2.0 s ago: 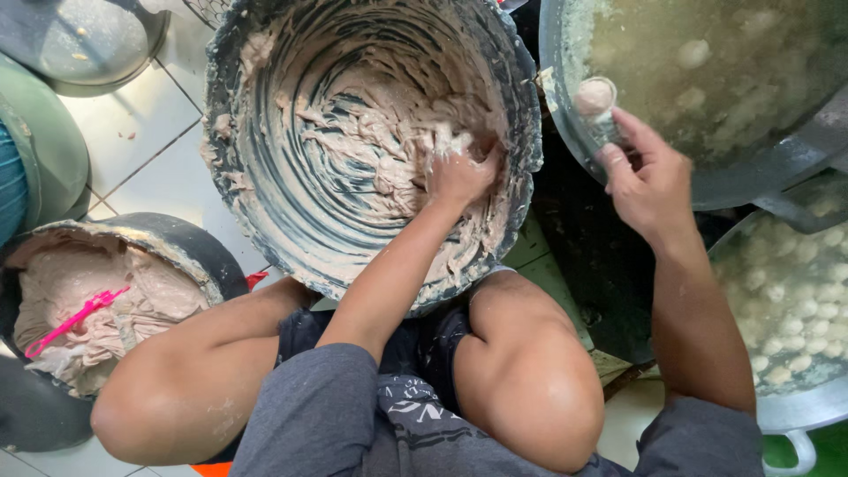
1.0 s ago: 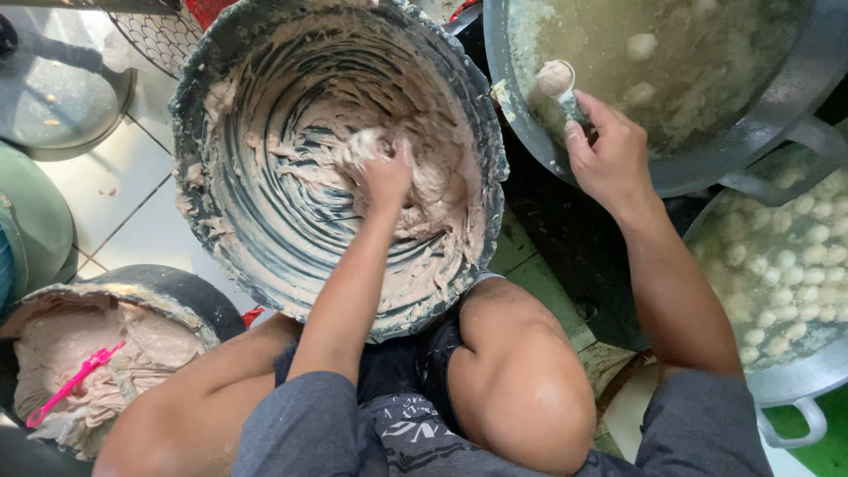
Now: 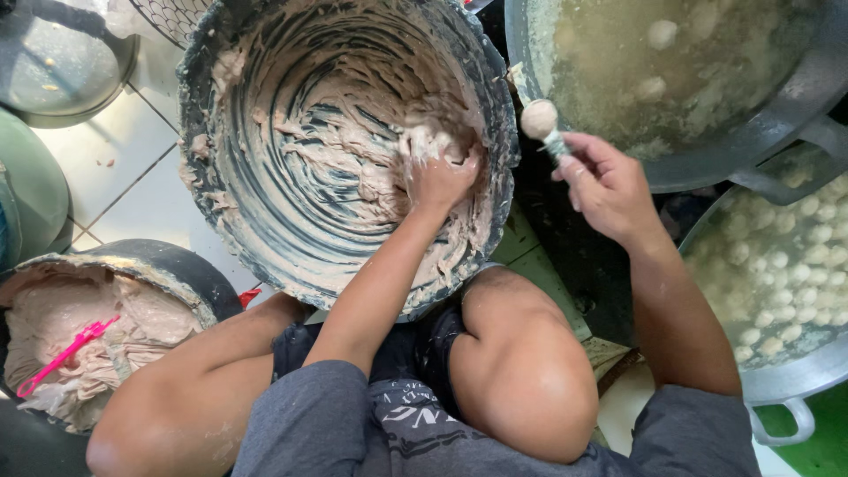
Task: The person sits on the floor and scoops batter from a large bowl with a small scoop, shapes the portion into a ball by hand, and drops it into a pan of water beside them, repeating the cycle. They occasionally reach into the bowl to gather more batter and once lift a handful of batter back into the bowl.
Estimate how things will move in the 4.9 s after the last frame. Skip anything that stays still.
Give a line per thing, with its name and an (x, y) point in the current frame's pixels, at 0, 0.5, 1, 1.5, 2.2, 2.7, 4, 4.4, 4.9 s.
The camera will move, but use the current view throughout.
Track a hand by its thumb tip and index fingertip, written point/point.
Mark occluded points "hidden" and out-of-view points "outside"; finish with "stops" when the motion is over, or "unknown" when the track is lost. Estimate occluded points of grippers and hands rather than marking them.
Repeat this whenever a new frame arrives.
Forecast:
small scoop with wrapped handle: (547, 133) (510, 152) (608, 90) (543, 144) (587, 91) (512, 153) (516, 149) (580, 68) (513, 158)
handful of pink batter: (427, 143) (464, 147) (406, 65) (451, 145) (437, 147) (464, 146) (412, 158) (446, 171) (469, 151)
left hand: (481, 152)/(454, 144) (499, 149)/(483, 148) (455, 94)/(435, 98) (486, 142)/(470, 149) (466, 158)/(453, 142) (500, 152)/(484, 148) (479, 165)/(429, 152) (484, 173)/(437, 161) (504, 158)/(486, 153)
right hand: (564, 162)/(555, 139) (534, 181)/(531, 150) (611, 128)/(621, 99) (562, 171)/(562, 151) (595, 124)/(603, 95) (536, 183)/(536, 157) (543, 174)/(533, 157) (596, 105)/(604, 82) (538, 189)/(536, 162)

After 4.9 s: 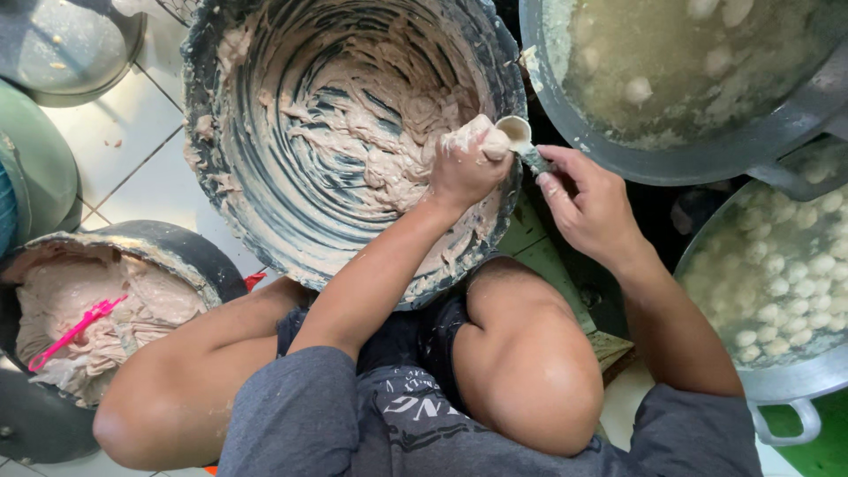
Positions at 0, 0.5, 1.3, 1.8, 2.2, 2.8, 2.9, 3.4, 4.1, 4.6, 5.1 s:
small scoop with wrapped handle: (522, 146) (606, 109) (550, 132) (658, 73) (512, 164) (630, 85) (605, 101) (509, 141) (560, 118) (537, 123) (525, 135)
handful of pink batter: (477, 138) (445, 139) (415, 96) (458, 128) (477, 143) (450, 135) (455, 136) (435, 105) (458, 123) (434, 112) (467, 135)
left hand: (513, 146)/(495, 141) (487, 138)/(467, 133) (472, 123)/(441, 86) (497, 135)/(482, 138) (511, 153)/(501, 145) (490, 137)/(471, 141) (493, 134)/(479, 137) (476, 133)/(453, 89) (493, 125)/(485, 130) (486, 133)/(468, 116) (500, 142)/(483, 143)
right hand: (546, 179)/(546, 150) (616, 146)/(624, 119) (566, 167)/(562, 143) (648, 114)/(660, 99) (533, 190)/(526, 170) (637, 123)/(644, 97) (604, 140)/(606, 115) (534, 168)/(522, 143) (578, 146)/(578, 131) (558, 152)/(551, 132) (547, 165)/(547, 135)

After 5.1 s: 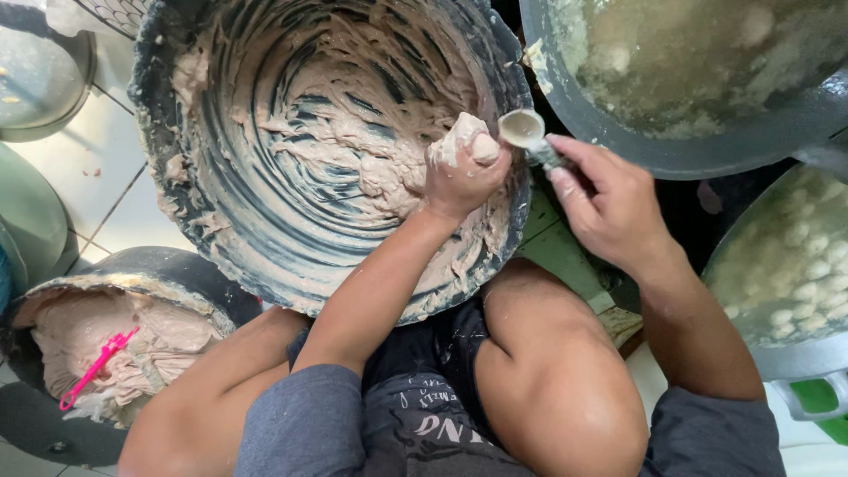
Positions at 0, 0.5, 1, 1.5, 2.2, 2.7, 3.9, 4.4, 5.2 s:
small scoop with wrapped handle: (533, 142) (593, 86) (638, 66) (512, 169) (532, 154) (642, 82) (536, 147) (649, 73) (626, 88)
handful of pink batter: (466, 138) (424, 182) (457, 137) (469, 141) (470, 147) (336, 65) (423, 123) (456, 137) (444, 153)
left hand: (504, 143)/(485, 145) (470, 176)/(417, 166) (498, 153)/(498, 132) (506, 154)/(493, 143) (508, 149)/(490, 148) (405, 62)/(342, 29) (478, 139)/(463, 125) (506, 149)/(496, 148) (480, 159)/(451, 136)
right hand: (560, 175)/(558, 141) (599, 131)/(600, 94) (630, 115)/(638, 95) (537, 198)/(526, 169) (560, 188)/(556, 152) (647, 132)/(660, 97) (564, 178)/(552, 154) (647, 119)/(651, 99) (627, 131)/(636, 98)

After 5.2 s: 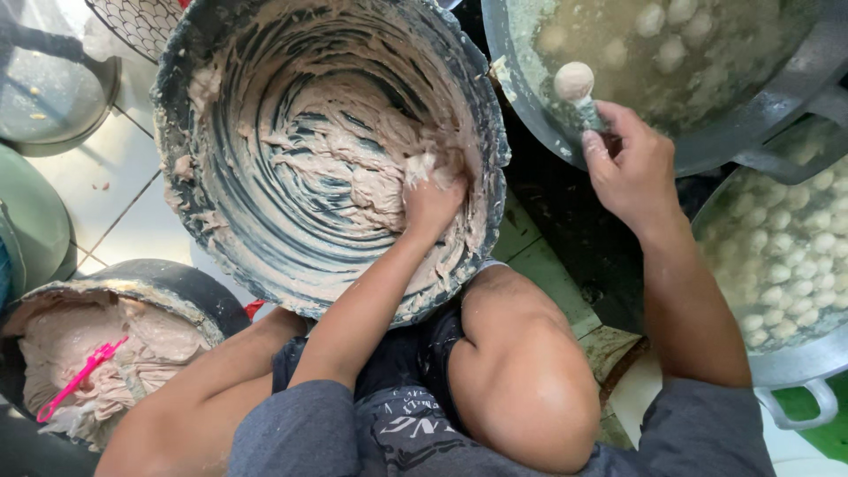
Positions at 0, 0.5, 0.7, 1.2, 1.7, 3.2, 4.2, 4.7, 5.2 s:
small scoop with wrapped handle: (582, 99) (513, 156) (489, 174) (612, 81) (564, 117) (493, 172) (498, 170) (597, 85) (550, 133)
handful of pink batter: (429, 167) (451, 156) (452, 158) (321, 106) (439, 144) (454, 158) (454, 162) (422, 191) (451, 154)
left hand: (462, 171)/(436, 152) (490, 161)/(470, 160) (489, 169)/(477, 163) (369, 85)/(321, 63) (475, 151)/(470, 142) (491, 166)/(480, 162) (489, 165)/(473, 162) (461, 173)/(441, 190) (489, 157)/(470, 159)
right hand: (586, 135)/(591, 108) (538, 184)/(534, 160) (513, 197)/(506, 172) (621, 119)/(635, 85) (576, 150)/(580, 131) (517, 199)/(509, 174) (521, 202)/(516, 168) (599, 121)/(607, 88) (574, 158)/(571, 147)

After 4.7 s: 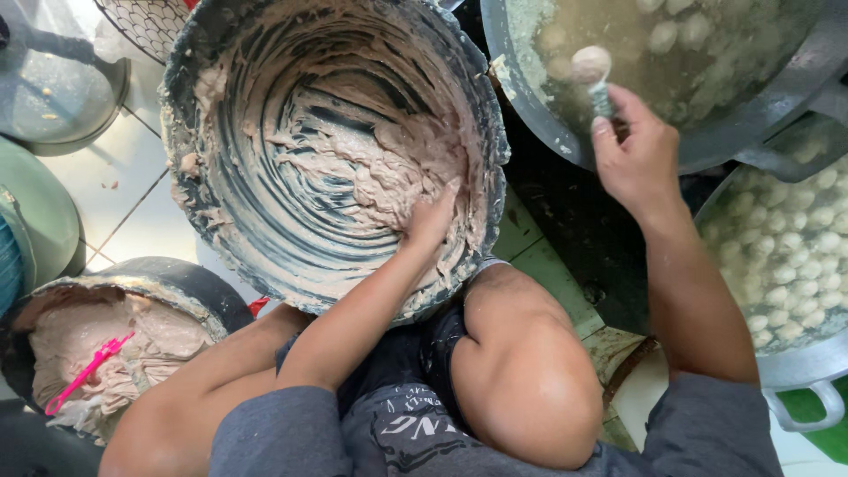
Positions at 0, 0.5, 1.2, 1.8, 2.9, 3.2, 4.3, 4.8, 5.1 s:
small scoop with wrapped handle: (596, 83) (550, 132) (574, 89) (496, 157) (503, 147) (494, 168) (498, 158) (623, 38) (576, 104)
handful of pink batter: (424, 189) (451, 152) (425, 155) (451, 152) (452, 145) (443, 141) (430, 134) (448, 165) (449, 148)
left hand: (462, 172)/(443, 189) (489, 155)/(471, 158) (456, 148)/(436, 137) (489, 155)/(473, 152) (491, 149)/(475, 149) (479, 149)/(462, 132) (472, 141)/(451, 131) (474, 146)/(468, 160) (484, 153)/(469, 146)
right hand: (599, 119)/(606, 86) (573, 156)/(571, 145) (582, 129)/(577, 100) (521, 187)/(516, 158) (527, 178)/(524, 153) (519, 192)/(508, 174) (522, 181)/(509, 158) (625, 88)/(628, 55) (583, 142)/(587, 114)

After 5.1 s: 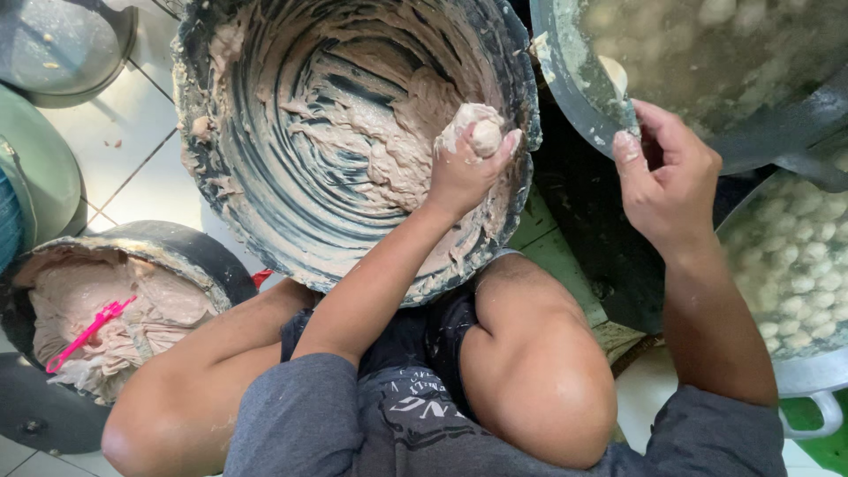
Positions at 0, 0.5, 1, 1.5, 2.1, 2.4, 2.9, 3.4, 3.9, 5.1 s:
small scoop with wrapped handle: (620, 93) (537, 150) (548, 129) (640, 7) (532, 128) (614, 40) (518, 144) (615, 15) (540, 139) (696, 120)
handful of pink batter: (476, 130) (481, 140) (417, 92) (468, 128) (457, 98) (471, 134) (480, 127) (420, 164) (475, 136) (288, 71)
left hand: (513, 139)/(496, 130) (518, 147)/(503, 141) (479, 106)/(439, 81) (506, 127)/(497, 128) (501, 122)/(480, 93) (493, 114)/(486, 113) (517, 135)/(504, 125) (457, 152)/(434, 140) (517, 142)/(497, 140) (340, 65)/(328, 52)
right hand: (623, 135)/(631, 105) (560, 185)/(554, 142) (575, 159)/(553, 134) (642, 51)/(656, 23) (560, 155)/(546, 131) (630, 73)/(641, 34) (541, 172)/(533, 141) (628, 59)/(639, 24) (565, 166)/(564, 140) (690, 156)/(714, 125)

